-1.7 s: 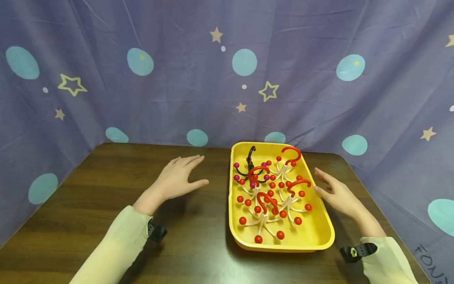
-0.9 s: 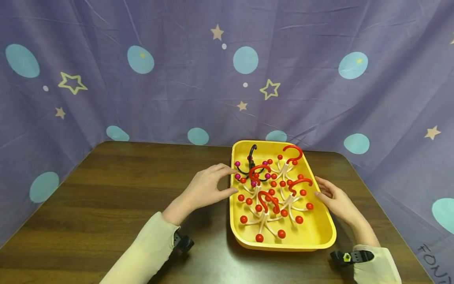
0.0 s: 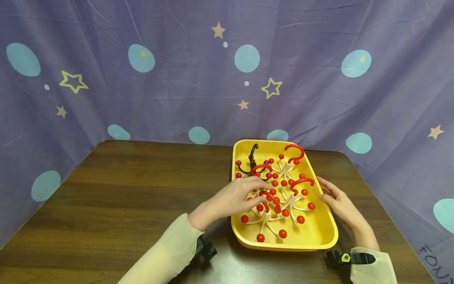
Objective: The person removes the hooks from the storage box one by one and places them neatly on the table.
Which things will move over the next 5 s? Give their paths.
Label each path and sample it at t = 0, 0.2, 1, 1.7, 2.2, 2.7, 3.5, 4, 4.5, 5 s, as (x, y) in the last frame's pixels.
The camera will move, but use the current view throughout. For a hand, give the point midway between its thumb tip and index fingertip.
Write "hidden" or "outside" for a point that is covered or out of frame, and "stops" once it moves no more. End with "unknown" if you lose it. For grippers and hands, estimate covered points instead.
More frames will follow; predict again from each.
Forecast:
white and red six-claw hook: (265, 215) (265, 216) (262, 212) (250, 196) (234, 182) (219, 170) (209, 160) stops
left hand: (264, 195) (265, 195) (261, 188) (246, 168) (228, 156) (212, 145) (204, 138) stops

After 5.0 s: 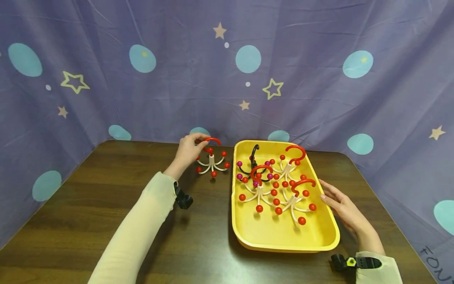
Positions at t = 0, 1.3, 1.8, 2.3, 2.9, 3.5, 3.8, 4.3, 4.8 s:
left hand: (204, 140) (222, 142) (239, 154) (252, 166) (254, 167) (255, 168) (255, 166) (255, 164) (254, 161)

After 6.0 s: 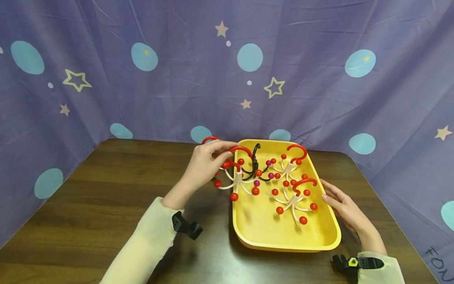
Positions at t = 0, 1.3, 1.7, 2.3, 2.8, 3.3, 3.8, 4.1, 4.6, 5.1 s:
white and red six-claw hook: (238, 175) (213, 172) (210, 173) stops
left hand: (230, 149) (202, 148) (199, 149) (198, 152) (200, 154) (200, 155) (203, 150) (209, 145) (233, 145) (257, 150)

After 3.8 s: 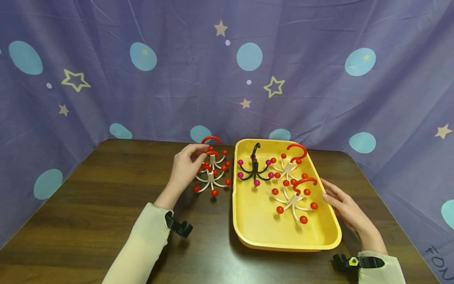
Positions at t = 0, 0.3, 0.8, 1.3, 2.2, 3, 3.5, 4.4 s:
left hand: (203, 150) (209, 145) (233, 145) (257, 150) (290, 171) (301, 182) (300, 183) (294, 174)

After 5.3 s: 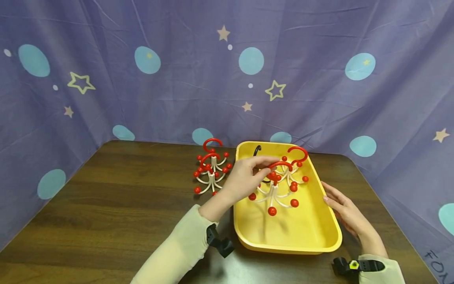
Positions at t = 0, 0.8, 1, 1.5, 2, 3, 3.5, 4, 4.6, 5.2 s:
white and red six-claw hook: (274, 189) (248, 182) (241, 181) (228, 182) (217, 182) (211, 189) (209, 195) (210, 196) stops
left hand: (271, 165) (242, 157) (234, 156) (219, 158) (208, 159) (200, 166) (201, 173) (203, 176) (205, 181) (219, 171)

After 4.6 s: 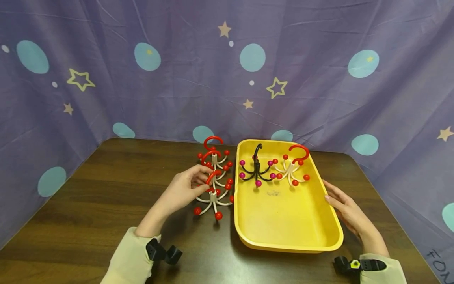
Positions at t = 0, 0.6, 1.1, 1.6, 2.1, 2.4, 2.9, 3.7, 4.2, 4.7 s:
black and magenta six-claw hook: (257, 166) (257, 166) (257, 166) (257, 166) (257, 167) (257, 167) (257, 167) (257, 161) (257, 160) (249, 153)
left hand: (206, 179) (219, 170) (246, 160) (256, 151) (255, 147) (254, 146) (253, 146) (256, 139) (257, 135) (246, 125)

